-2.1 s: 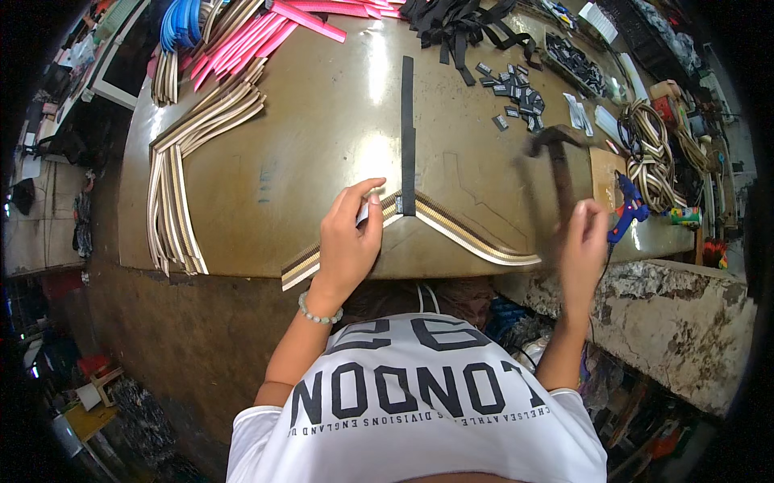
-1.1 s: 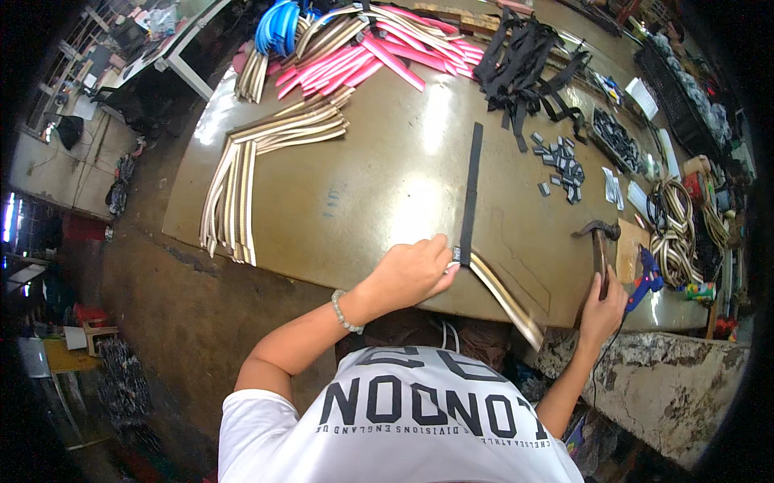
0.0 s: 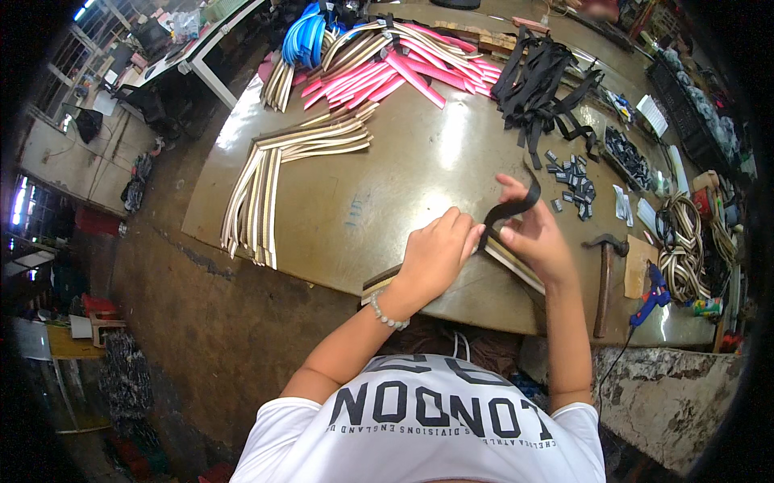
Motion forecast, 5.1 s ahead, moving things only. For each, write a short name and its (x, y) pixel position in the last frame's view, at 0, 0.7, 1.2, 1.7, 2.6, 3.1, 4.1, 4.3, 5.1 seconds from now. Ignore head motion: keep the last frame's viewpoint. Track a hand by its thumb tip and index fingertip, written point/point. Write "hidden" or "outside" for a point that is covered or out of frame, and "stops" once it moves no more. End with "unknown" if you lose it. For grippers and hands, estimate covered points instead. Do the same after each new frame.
blue hot glue gun: (656, 290) (656, 290) (656, 290) (658, 286) (523, 240) (630, 249) (650, 284) stops
black webbing strip: (502, 213) (474, 252) (472, 263) stops
small white label: hidden hidden hidden hidden hidden (435, 255) (495, 291) (505, 293) (493, 287)
left hand: (478, 233)/(468, 230) (468, 238)/(472, 226) (467, 244)/(476, 231) (461, 255)/(465, 243) (459, 252)/(462, 245) (450, 250)/(454, 223) (481, 286)/(485, 272) (500, 294)/(502, 275) (481, 284)/(495, 268)
right hand: (502, 233)/(502, 197) (482, 256)/(473, 238) (492, 324)/(480, 306) (652, 282)/(664, 295) (516, 251)/(537, 235) (625, 258)/(632, 260) (507, 281)/(501, 273) (500, 290)/(502, 271) (503, 288)/(496, 284)

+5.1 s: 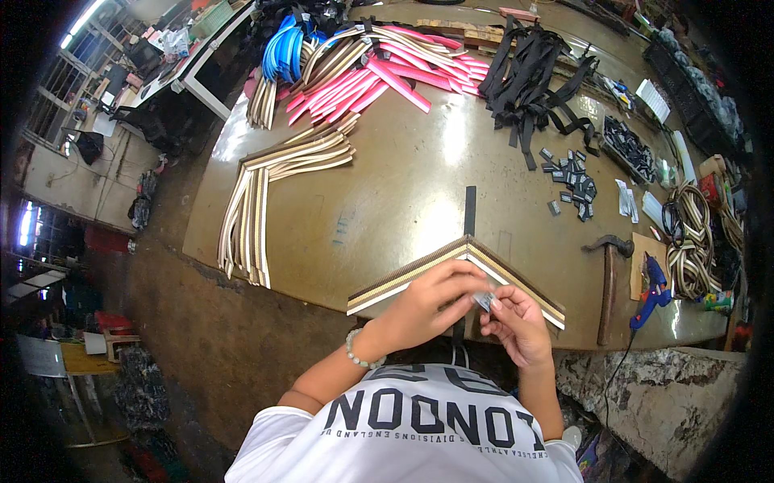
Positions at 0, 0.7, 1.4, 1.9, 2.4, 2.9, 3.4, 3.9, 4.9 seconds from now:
claw hammer with wooden handle: (608, 284) (608, 284) (608, 284) (608, 284) (608, 284) (608, 284) (608, 284) (608, 284) (615, 269)
brown striped V-shaped strap: (468, 246) (468, 246) (468, 246) (466, 243) (465, 243) (464, 242) (465, 244) (469, 250) (455, 259)
black webbing strip: (469, 221) (469, 221) (469, 221) (469, 221) (469, 221) (467, 270) (463, 269) (472, 202) (468, 199)
small white label: (485, 301) (484, 290) (476, 272) (474, 252) (474, 252) (474, 252) (481, 253) (469, 261) (469, 261)
left hand: (470, 298)/(485, 281) (475, 291)/(477, 287) (464, 275)/(463, 270) (463, 249)/(450, 249) (462, 242)/(445, 234) (452, 273)/(454, 261) (457, 251)/(447, 243) (468, 257)/(466, 238) (436, 253)/(443, 228)
right hand: (496, 300)/(490, 295) (491, 291)/(486, 283) (479, 278)/(474, 267) (474, 250)/(482, 261) (472, 250)/(480, 261) (469, 249)/(478, 258) (478, 257)/(487, 246) (472, 194)/(465, 189) (610, 267)/(622, 260)

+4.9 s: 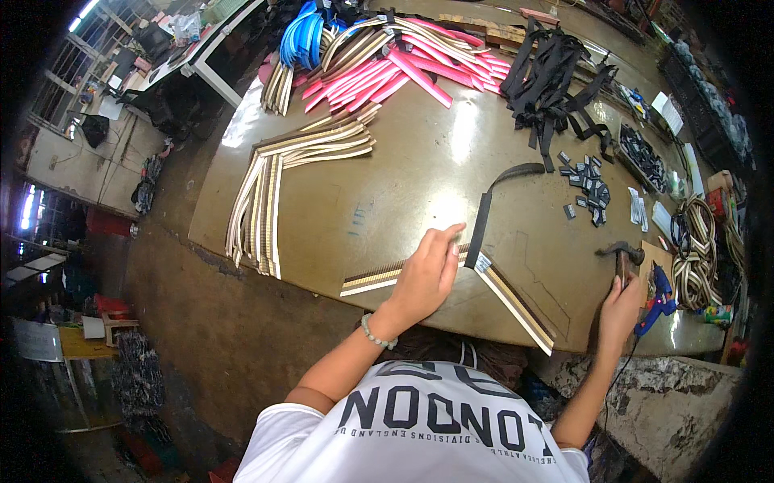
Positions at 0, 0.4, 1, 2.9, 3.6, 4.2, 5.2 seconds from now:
claw hammer with wooden handle: (624, 275) (504, 266) (610, 269) (612, 279) stops
bundle of translucent glue sticks: (663, 221) (663, 221) (663, 221) (663, 221) (663, 221) (663, 221) (711, 217)
left hand: (453, 250)/(461, 225) (433, 240)/(438, 212) (485, 268)/(468, 237) outside (393, 279)/(435, 273) (399, 268)/(433, 260) (394, 257)/(421, 251)
right hand: (619, 273)/(630, 268) (499, 279)/(506, 264) (607, 274)/(600, 276) (664, 219)/(671, 214) (634, 164)/(643, 152) (647, 153)/(649, 146) (707, 212)/(717, 205)

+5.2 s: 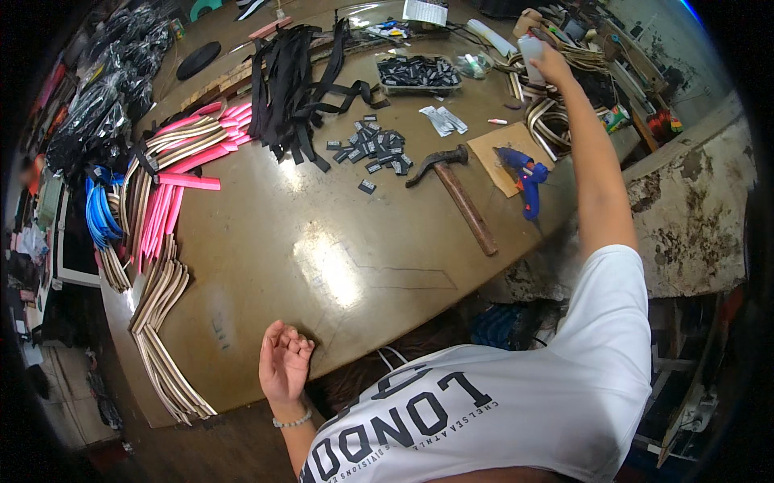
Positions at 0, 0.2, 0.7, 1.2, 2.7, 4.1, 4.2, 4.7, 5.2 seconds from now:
bundle of translucent glue sticks: (533, 59) (534, 46) (283, 312) (273, 322) (513, 92) stops
single translucent glue stick: hidden hidden hidden hidden (625, 174) (583, 211) stops
black webbing strip: hidden hidden hidden hidden hidden hidden hidden (260, 98) (300, 282)
left hand: (262, 343)/(276, 323) (263, 339)/(280, 320) (284, 307)/(278, 285) (269, 321)/(259, 301) (335, 332)/(343, 326) (292, 146)/(292, 134) (303, 108)/(301, 95) (259, 64)/(266, 71) (320, 336)/(325, 339)
right hand: (526, 58)/(533, 44) (535, 43)/(541, 25) (336, 332)/(313, 314) (333, 346)/(339, 341) (599, 195)/(581, 198) (551, 188)/(551, 176) (552, 201)/(557, 187) (479, 252)/(473, 231) (278, 214)/(269, 213)

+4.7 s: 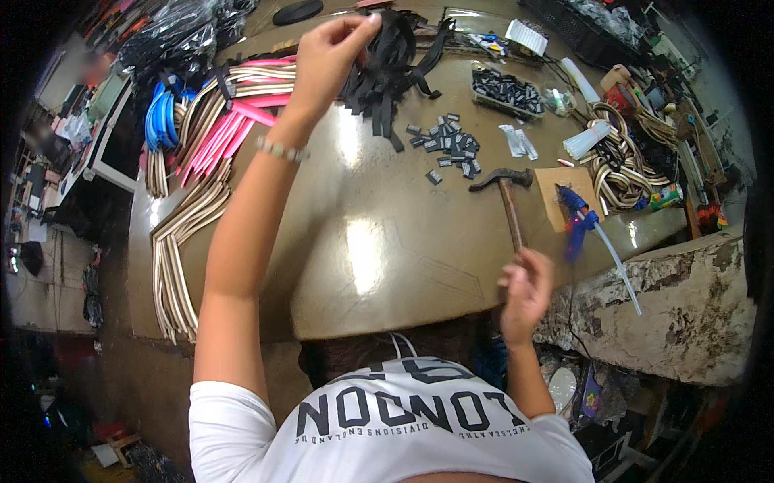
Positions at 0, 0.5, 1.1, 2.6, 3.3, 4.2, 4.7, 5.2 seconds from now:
blue hot glue gun: (579, 215) (579, 215) (579, 215) (400, 231) (559, 185) (589, 216) stops
single translucent glue stick: (620, 267) (620, 267) (620, 267) (450, 181) (629, 239) (626, 263) (628, 259) (625, 256)
black webbing strip: (369, 60) (347, 240) (351, 226) stops
left hand: (375, 31)/(376, 40) (344, 299)/(346, 304) (365, 312)/(358, 275) (370, 314)/(360, 274) (371, 317)/(358, 278) (321, 303)/(308, 277) (329, 303)/(323, 285) (218, 272)/(218, 265)
right hand: (517, 271)/(516, 251) (349, 171)/(338, 168) (341, 134)/(356, 134) (398, 244)/(417, 217) (546, 192)/(557, 185) (601, 231)/(601, 225) (600, 222)/(601, 221) (538, 252)/(563, 237)

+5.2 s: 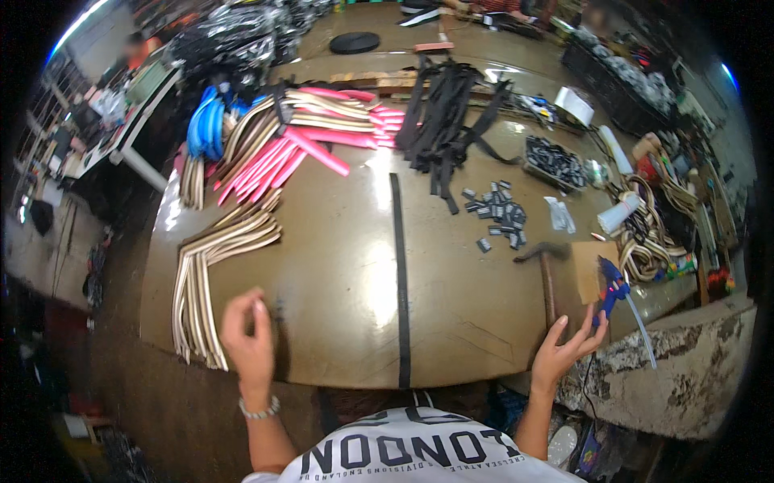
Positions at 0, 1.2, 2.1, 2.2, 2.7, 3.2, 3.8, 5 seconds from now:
blue hot glue gun: (613, 285) (613, 285) (613, 285) (613, 285) (613, 285) (613, 285) (615, 259) (452, 296)
single translucent glue stick: (642, 328) (642, 328) (642, 328) (642, 328) (642, 328) (642, 328) (662, 305) (537, 308)
brown striped V-shaped strap: hidden (149, 195) (406, 270) (402, 281) (402, 293) stops
left hand: (254, 306)/(254, 298) (137, 219)/(137, 207) (390, 282)/(381, 270) (389, 289)/(379, 280) (388, 297)/(379, 294) (389, 303)/(394, 291) stops
right hand: (565, 321)/(588, 309) (552, 310)/(558, 294) (419, 280)/(423, 266) (411, 286)/(416, 273) (410, 295)/(418, 288) (424, 312)/(411, 289) (600, 263)/(608, 261) (448, 308)/(468, 280)

